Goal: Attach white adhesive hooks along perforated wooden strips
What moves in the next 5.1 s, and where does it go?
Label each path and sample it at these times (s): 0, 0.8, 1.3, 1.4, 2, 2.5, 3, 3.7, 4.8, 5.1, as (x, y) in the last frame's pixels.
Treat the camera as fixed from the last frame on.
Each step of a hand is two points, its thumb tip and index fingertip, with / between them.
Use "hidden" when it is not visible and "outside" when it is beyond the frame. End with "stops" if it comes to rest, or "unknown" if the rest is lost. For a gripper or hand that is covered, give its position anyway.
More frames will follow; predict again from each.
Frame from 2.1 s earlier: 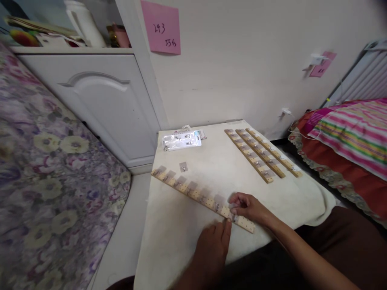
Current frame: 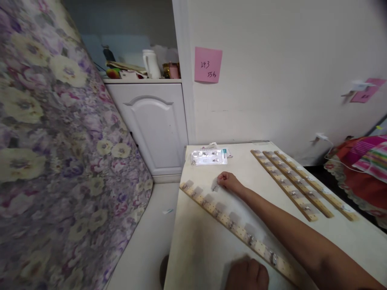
clear square adhesive hook: (215, 185) (315, 270) (306, 267) (306, 267) (308, 267) (304, 267) (309, 268) (309, 272) outside outside
clear square adhesive hook: (274, 254) (274, 254) (274, 254) (274, 254) (274, 254) (274, 254) (274, 254) (275, 248) (276, 260) (275, 264)
right hand: (219, 182)/(220, 181) (307, 257)/(300, 250) (302, 258)/(295, 252) (301, 257)/(296, 252) (302, 259)/(298, 254) (299, 264)/(294, 252) (302, 261)/(294, 248) (309, 286)/(310, 273) outside outside

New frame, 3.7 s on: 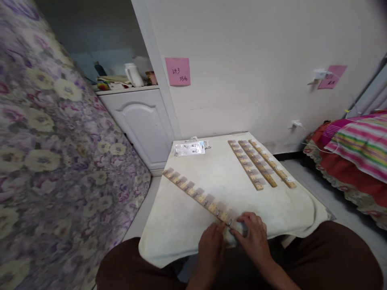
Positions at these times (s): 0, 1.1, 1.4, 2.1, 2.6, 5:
perforated wooden strip: (198, 199) (194, 201) (194, 201) (194, 202) (194, 202) (229, 163)
clear square adhesive hook: (232, 219) (226, 226) (224, 227) (223, 228) (223, 228) (237, 185)
clear square adhesive hook: (221, 210) (215, 215) (213, 217) (213, 217) (213, 217) (235, 176)
left hand: (219, 239)/(225, 226) (213, 232)/(213, 228) (211, 232)/(211, 229) (217, 235)/(220, 231) (219, 236)/(220, 233) (234, 188)/(235, 189)
right hand: (235, 229)/(238, 222) (230, 235)/(229, 229) (227, 235)/(224, 229) (228, 234)/(224, 233) (224, 231)/(223, 233) unknown

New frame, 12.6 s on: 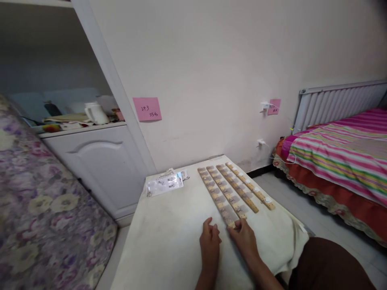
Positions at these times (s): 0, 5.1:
perforated wooden strip: (216, 197) (119, 289)
left hand: (215, 225)/(213, 220) (141, 285)/(129, 268)

